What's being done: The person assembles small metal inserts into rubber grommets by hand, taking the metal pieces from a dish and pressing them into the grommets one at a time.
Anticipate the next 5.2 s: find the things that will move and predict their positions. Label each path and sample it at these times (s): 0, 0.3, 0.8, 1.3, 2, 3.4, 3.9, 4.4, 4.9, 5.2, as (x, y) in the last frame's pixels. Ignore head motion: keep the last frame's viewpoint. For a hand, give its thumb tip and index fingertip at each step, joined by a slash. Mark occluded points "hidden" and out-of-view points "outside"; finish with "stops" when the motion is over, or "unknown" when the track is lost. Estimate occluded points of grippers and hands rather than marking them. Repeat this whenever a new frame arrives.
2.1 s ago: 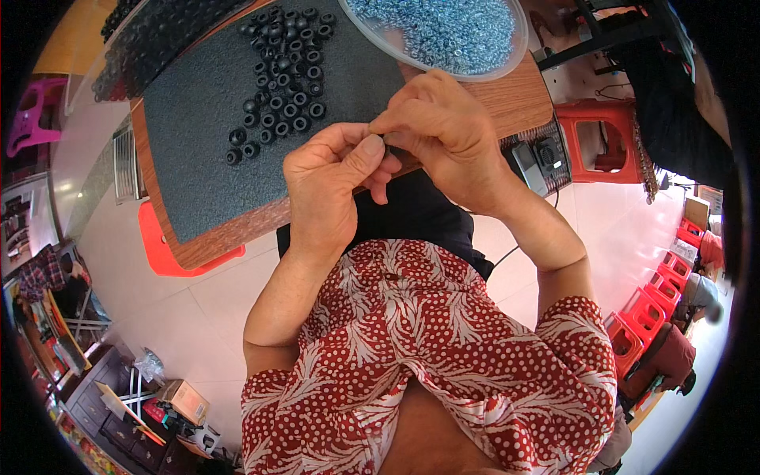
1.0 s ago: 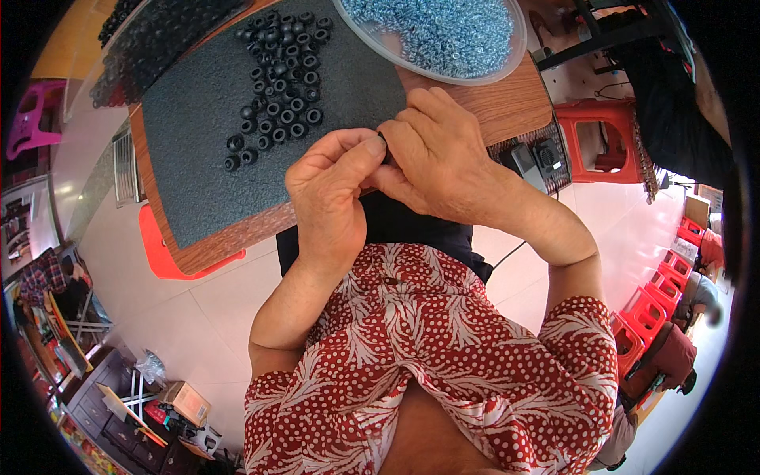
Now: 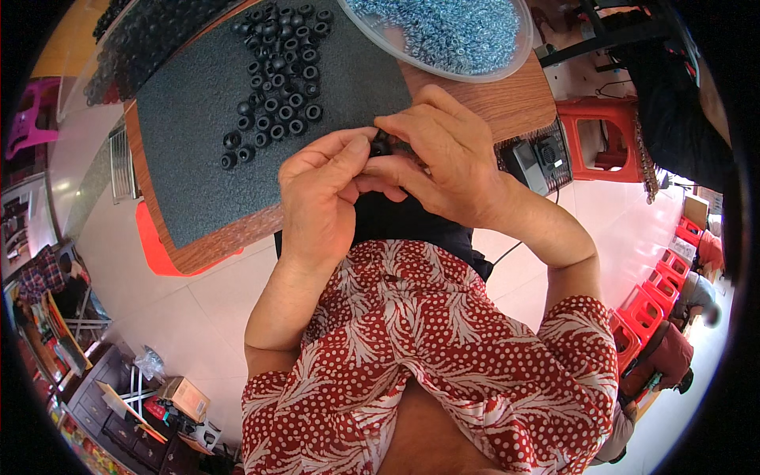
small black ring cap: hidden hidden (396, 131) (395, 136) (395, 146) (402, 153) (392, 133) (394, 135) (399, 131) (403, 136)
left hand: (352, 136)/(378, 131) (371, 145)/(390, 148) (379, 140)/(389, 127) (389, 148)/(387, 127) (388, 155)/(371, 126) (394, 165)/(383, 142) (388, 144)/(381, 129) (380, 131)/(385, 125) (376, 131)/(390, 122) (382, 134)/(394, 129)
right hand: (386, 161)/(391, 127) (387, 168)/(388, 131) (400, 163)/(405, 119) (411, 143)/(404, 123) (413, 155)/(407, 136) (407, 155)/(414, 146) (394, 145)/(400, 139) (413, 152)/(405, 121) (422, 146)/(415, 121) (418, 147)/(419, 130)

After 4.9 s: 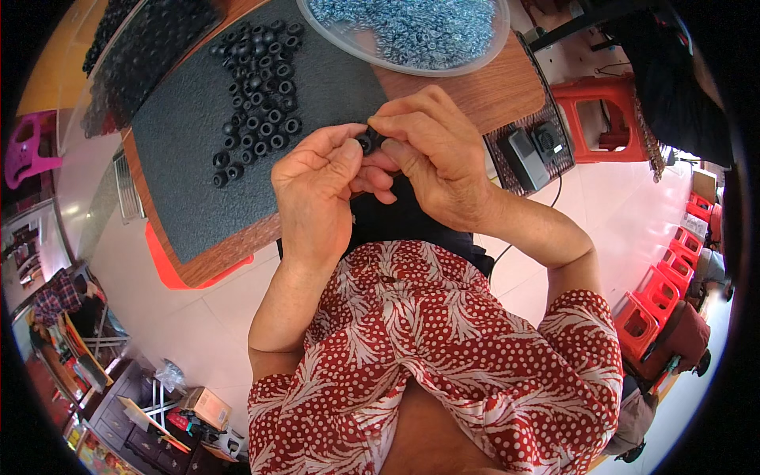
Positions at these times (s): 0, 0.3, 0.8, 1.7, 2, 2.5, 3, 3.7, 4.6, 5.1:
black rubber grommet: (365, 142) (370, 147) (377, 151) (380, 154) (380, 147) (379, 147) (383, 148) (389, 151) (378, 145) (370, 146)
small black ring cap: (374, 135) (378, 140) (386, 141) (388, 147) (390, 140) (387, 140) hidden hidden hidden hidden
left hand: (351, 138)/(367, 127) (358, 140)/(372, 133) (366, 143)/(382, 136) (368, 146)/(384, 142) (374, 144)/(384, 136) (371, 143)/(381, 134) (377, 146)/(386, 136) (375, 142)/(389, 137) (361, 139)/(368, 134) (345, 137)/(367, 138)
right hand: (400, 147)/(388, 124) (396, 149)/(393, 132) (396, 145)/(398, 134) (397, 145)/(397, 140) (397, 140)/(399, 137) (399, 138)/(403, 130) (398, 148)/(402, 134) (393, 162)/(403, 137) (371, 162)/(376, 128) (371, 161)/(388, 139)

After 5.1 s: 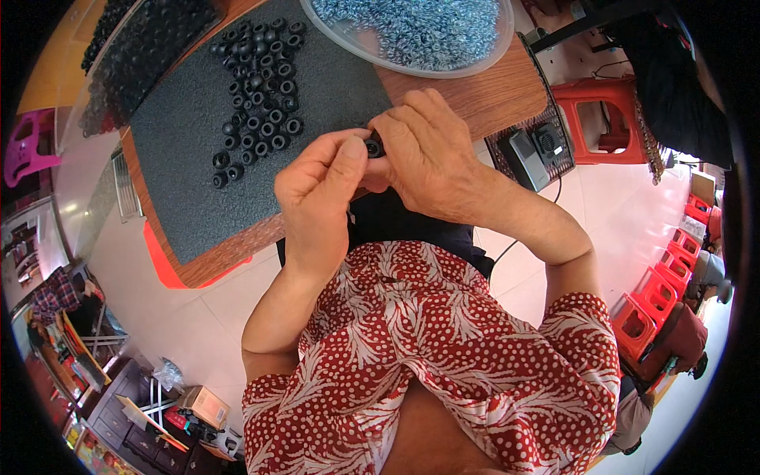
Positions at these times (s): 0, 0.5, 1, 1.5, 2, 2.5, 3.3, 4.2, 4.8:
black rubber grommet: (373, 147) (372, 154) (381, 139) (382, 148) (374, 152) (372, 130) outside hidden hidden
left hand: (348, 138)/(370, 139) (357, 145)/(383, 165) (363, 130)/(389, 142) (364, 139)/(388, 140) (361, 144)/(380, 136) (356, 122)/(379, 120) (271, 165)/(280, 147) (215, 78)/(242, 44) (216, 102)/(212, 76)
right hand: (373, 162)/(391, 141) (379, 179)/(376, 134) (383, 160)/(387, 119) (377, 161)/(388, 118) (380, 166)/(387, 136) (373, 151)/(380, 108) outside outside unknown

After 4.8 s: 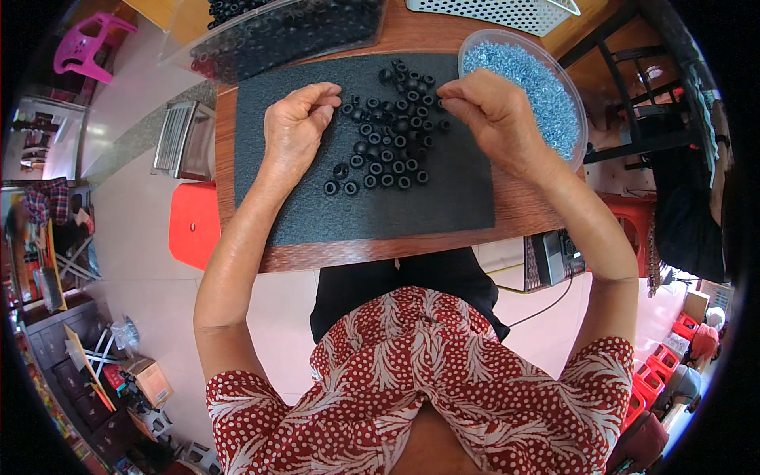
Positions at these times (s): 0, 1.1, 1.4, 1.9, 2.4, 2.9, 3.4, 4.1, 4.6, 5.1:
black rubber grommet: hidden (337, 113) (343, 115) (382, 161) (430, 190) (434, 195) (430, 200) (433, 213) (434, 209) (429, 196)
small bluish metal insert: hidden hidden hidden hidden hidden hidden hidden hidden (480, 105) (437, 196)
left hand: (330, 112)/(337, 88) (335, 115)/(333, 102) (339, 115)/(338, 103) (373, 156)/(385, 138) (427, 191)/(413, 152) (431, 199)/(432, 180) (429, 201)/(433, 182) (429, 209)/(436, 200) (431, 207)/(437, 197) (424, 197)/(431, 179)

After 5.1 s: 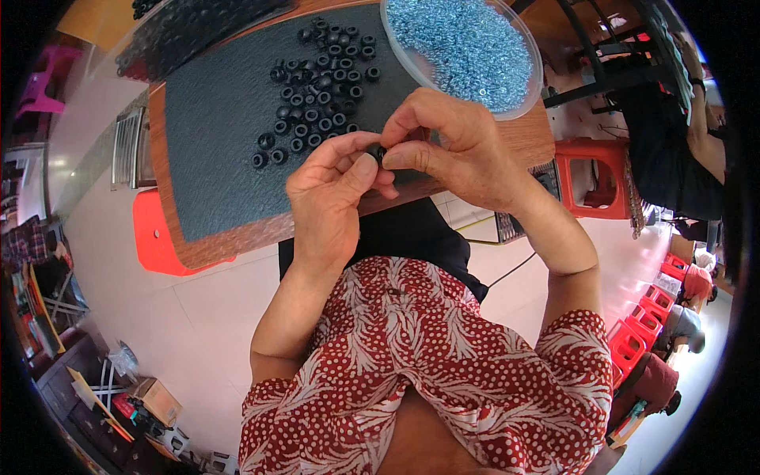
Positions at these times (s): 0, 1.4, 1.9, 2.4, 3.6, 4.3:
black rubber grommet: (375, 154) (339, 169) (328, 159) (351, 155) (375, 163) (376, 164)
small bluish metal insert: (381, 152) (341, 167) (329, 157) (352, 153) hidden hidden
small black ring cap: hidden hidden (336, 112) (355, 145) (382, 156) (383, 157)
left hand: (369, 156)/(375, 136) (333, 172)/(337, 153) (323, 159)/(331, 141) (345, 159)/(348, 139) (372, 169)/(371, 145) (373, 167)/(372, 146)
right hand: (398, 156)/(401, 143) (292, 49)/(295, 46) (341, 105)/(330, 97) (365, 140)/(360, 133) (391, 144)/(392, 148) (388, 143)/(395, 151)

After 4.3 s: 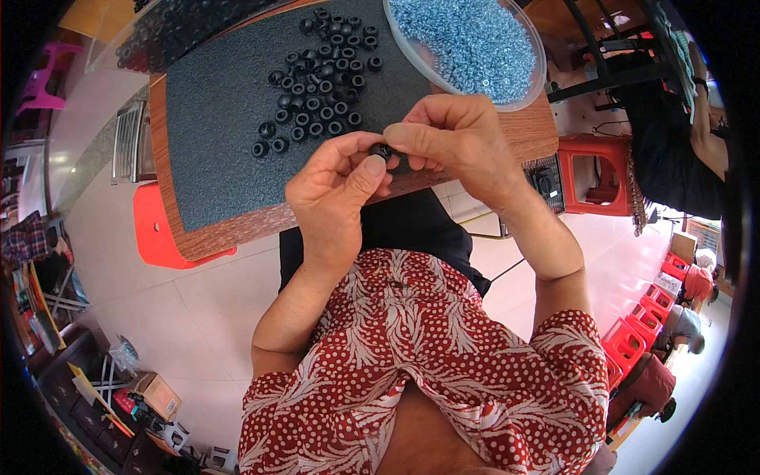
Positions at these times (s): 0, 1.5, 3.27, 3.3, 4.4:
black rubber grommet: (380, 153) (380, 150) (386, 158) (386, 159) (404, 160)
left hand: (378, 156)/(376, 135) (381, 153)/(378, 136) (385, 161)/(385, 142) (385, 161)/(386, 143) (389, 148)/(397, 147)
right hand: (393, 132)/(399, 140) (400, 145)/(397, 137) (411, 159)/(418, 151) (412, 161)/(419, 151) (398, 186)/(406, 144)

